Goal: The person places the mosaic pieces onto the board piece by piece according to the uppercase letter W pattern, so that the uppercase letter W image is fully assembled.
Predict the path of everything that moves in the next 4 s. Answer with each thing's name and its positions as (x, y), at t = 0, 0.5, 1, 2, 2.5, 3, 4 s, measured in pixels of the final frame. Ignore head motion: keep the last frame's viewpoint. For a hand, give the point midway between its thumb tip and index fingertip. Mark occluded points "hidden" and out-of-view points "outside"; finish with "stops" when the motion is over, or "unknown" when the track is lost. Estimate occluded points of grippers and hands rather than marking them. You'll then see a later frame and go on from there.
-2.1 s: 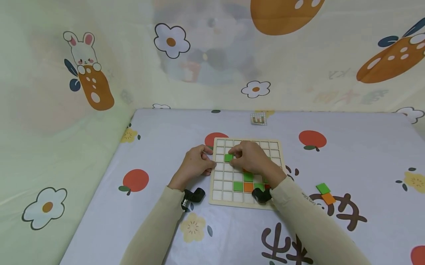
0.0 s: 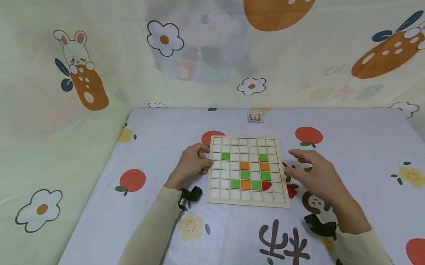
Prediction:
orange square tile: (325, 194) (325, 194) (324, 192) (309, 188) (301, 186) (292, 178) (263, 165)
right hand: (291, 159) (322, 180) (325, 192) (312, 185) (306, 186) (297, 179) (270, 166)

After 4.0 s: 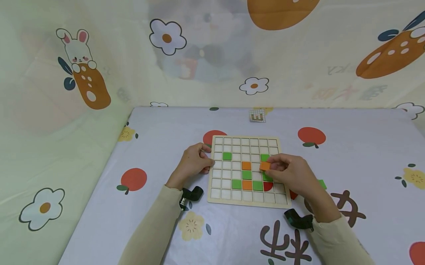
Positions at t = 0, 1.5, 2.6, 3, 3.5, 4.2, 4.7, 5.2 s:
orange square tile: (265, 166) (236, 161) (228, 163) stops
right hand: (271, 167) (243, 162) (236, 163) (235, 163) (236, 164) (236, 164) (235, 164) (251, 162)

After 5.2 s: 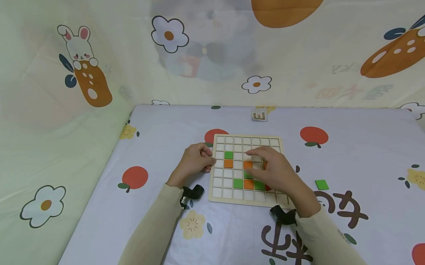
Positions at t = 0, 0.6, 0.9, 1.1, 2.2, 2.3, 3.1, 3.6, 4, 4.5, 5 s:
green square tile: (322, 185) (322, 185) (322, 185) (322, 185) (315, 184) (313, 183) (305, 184) (295, 178) (276, 173) (258, 171) (247, 171)
right hand: (252, 161) (298, 169) (317, 175) (322, 178) (317, 180) (316, 180) (309, 183) (300, 179) (282, 174) (263, 172) (253, 171)

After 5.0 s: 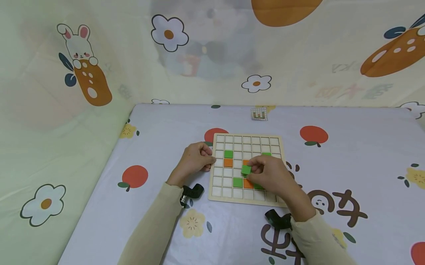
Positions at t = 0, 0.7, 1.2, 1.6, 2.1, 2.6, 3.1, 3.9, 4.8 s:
green square tile: (246, 170) (236, 169) (231, 170) (229, 171) stops
right hand: (253, 170) (243, 170) (238, 170) (237, 171) (236, 172) (236, 172) (235, 172) (236, 171) (277, 175)

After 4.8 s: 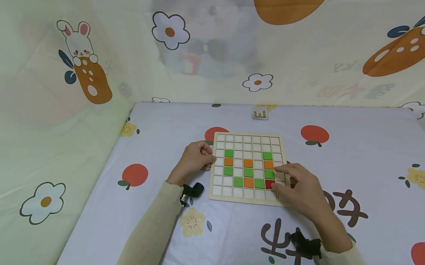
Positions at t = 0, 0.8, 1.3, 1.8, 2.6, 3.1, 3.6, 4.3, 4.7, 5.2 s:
red quarter-circle tile: hidden (296, 191) (299, 195) (303, 196) (297, 192) (284, 190) (256, 181) (236, 179) (231, 179) (228, 179)
right hand: (278, 175) (300, 190) (300, 193) (304, 195) (300, 190) (288, 186) (264, 178) (244, 175) (240, 176) (237, 176)

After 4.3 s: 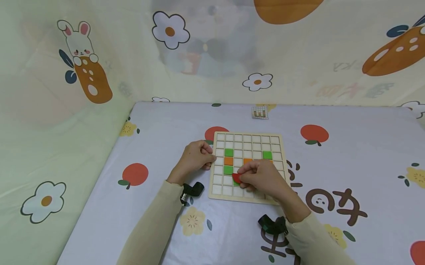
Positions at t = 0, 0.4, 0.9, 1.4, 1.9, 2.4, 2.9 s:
red quarter-circle tile: (236, 178) (231, 178) (228, 179) stops
right hand: (244, 174) (239, 175) (237, 176) (238, 176) (235, 179) stops

